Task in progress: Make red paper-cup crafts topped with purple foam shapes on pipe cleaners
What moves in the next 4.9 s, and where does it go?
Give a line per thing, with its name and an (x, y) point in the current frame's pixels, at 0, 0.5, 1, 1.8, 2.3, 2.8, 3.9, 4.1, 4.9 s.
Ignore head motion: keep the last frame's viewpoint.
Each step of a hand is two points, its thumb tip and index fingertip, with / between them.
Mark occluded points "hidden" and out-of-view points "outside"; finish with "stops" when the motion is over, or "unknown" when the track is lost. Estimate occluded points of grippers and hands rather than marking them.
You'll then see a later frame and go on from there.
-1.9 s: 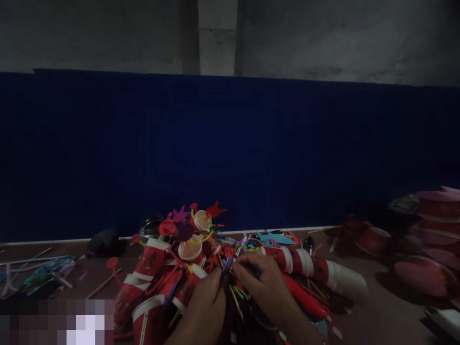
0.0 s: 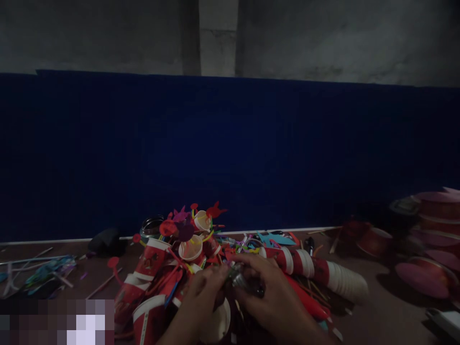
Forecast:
bunch of green and purple pipe cleaners: (228, 270) (228, 265) (229, 264) (237, 281) (239, 297) hidden (222, 259) (223, 258) (226, 263)
small roll of tape: (239, 277) (241, 280) (241, 280) (238, 272) (241, 264) (241, 261) (232, 272) stops
left hand: (225, 263)/(227, 283) (227, 265)/(230, 260) (228, 264)/(229, 260) (236, 282)/(236, 287) (239, 301)/(242, 305) (250, 301)/(251, 282) (224, 263)/(228, 261) (227, 261)/(228, 264) (228, 259)/(224, 259)
right hand: (235, 288)/(230, 258) (240, 290)/(230, 253) (235, 291)/(225, 256) (241, 290)/(230, 264) (239, 263)/(234, 249) (237, 270)/(233, 247) (234, 280)/(229, 259) (234, 281)/(227, 261) (237, 280)/(231, 263)

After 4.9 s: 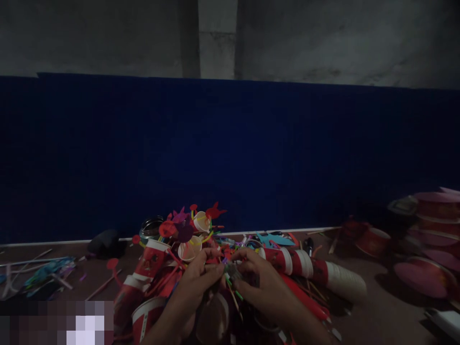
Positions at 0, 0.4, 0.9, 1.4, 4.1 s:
left hand: (227, 260)/(223, 260) (227, 261)/(225, 267) (221, 270)/(229, 262) (227, 266)/(227, 260) (232, 263)/(237, 264)
right hand: (236, 281)/(230, 263) (234, 280)/(229, 260) (233, 278)/(227, 259) (234, 274)/(228, 260) (281, 295)/(261, 279)

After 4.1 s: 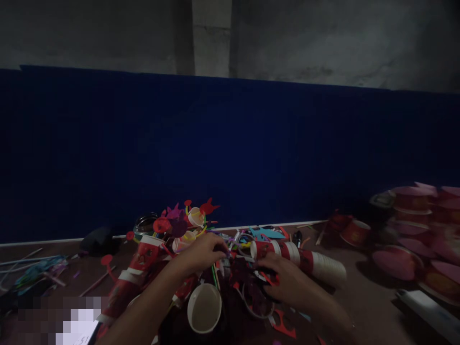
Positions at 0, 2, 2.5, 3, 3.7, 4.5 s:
bunch of green and purple pipe cleaners: (219, 264) (224, 286) (224, 263) (228, 259) (217, 248) (219, 263)
right hand: (270, 283)/(252, 269) (229, 258)/(229, 263) (224, 251)/(225, 253) (228, 244)/(230, 248) (223, 267)/(214, 261) (238, 245)/(239, 248)

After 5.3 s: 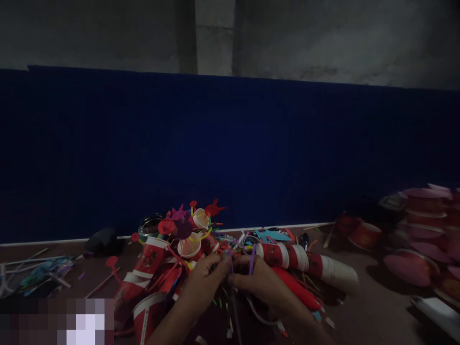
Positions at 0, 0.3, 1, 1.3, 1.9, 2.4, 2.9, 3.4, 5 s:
red paper cup: hidden hidden hidden hidden hidden hidden (247, 292) (220, 252) (212, 254)
bunch of green and purple pipe cleaners: (231, 265) (240, 266) (239, 256) (236, 259) (234, 289) (232, 321) (278, 262) (254, 271) (244, 290)
left hand: (231, 254)/(237, 262) (234, 276)/(239, 259) (227, 257)/(223, 277) (228, 262)/(231, 264) (203, 236)/(204, 231) (213, 254)/(217, 241) (256, 321)/(256, 274) (226, 250)/(224, 244) (207, 242)/(217, 247)
right hand: (226, 280)/(227, 274) (242, 246)/(241, 248) (226, 267)/(220, 256) (237, 262)/(235, 259) (267, 275)/(263, 269) (252, 316)/(251, 311) (260, 252)/(260, 259) (239, 273)/(236, 267) (279, 293)/(272, 287)

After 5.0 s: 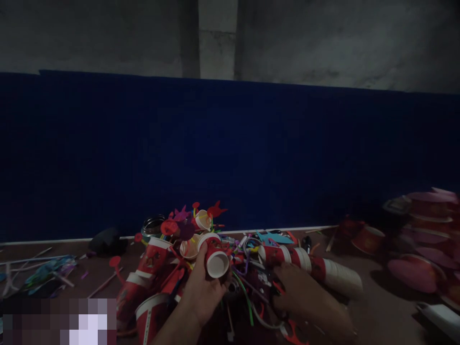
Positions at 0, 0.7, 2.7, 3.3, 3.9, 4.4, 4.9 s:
red paper cup: (214, 256) (212, 254) (199, 242) (215, 243) (206, 248) (202, 245) (209, 245)
left hand: (209, 243)/(219, 248) (207, 244)/(218, 250) (212, 251)/(207, 245) (218, 244)/(216, 241) (215, 247)/(208, 243) (221, 249)/(201, 236) (227, 253)/(205, 234)
right hand: (281, 296)/(274, 289) (257, 313)/(249, 304) (236, 302)/(233, 300) (241, 293)/(239, 296) (249, 293)/(238, 273) (267, 269)/(260, 260) (244, 284)/(235, 270)

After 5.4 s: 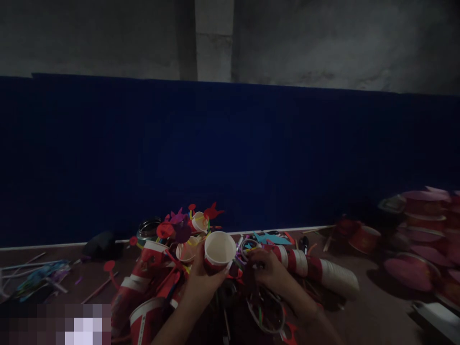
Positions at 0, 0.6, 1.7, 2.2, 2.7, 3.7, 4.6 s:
red paper cup: (219, 253) (229, 269) (231, 273) (229, 272) (229, 274) (230, 270) (234, 281)
bunch of green and purple pipe cleaners: (255, 283) (254, 243) (234, 272) (235, 270) (234, 274) (236, 273) (240, 279)
left hand: (230, 265)/(212, 238) (237, 292)/(233, 254) (238, 280)/(237, 254) (237, 267)/(237, 259) (240, 284)/(237, 256) (239, 292)/(242, 269) (246, 296)/(242, 262)
right hand: (248, 269)/(248, 270) (257, 242)/(256, 236) (243, 272)/(236, 267) (243, 272)/(235, 267) (239, 276)/(233, 272) (242, 280)/(233, 269) (238, 287)/(226, 256)

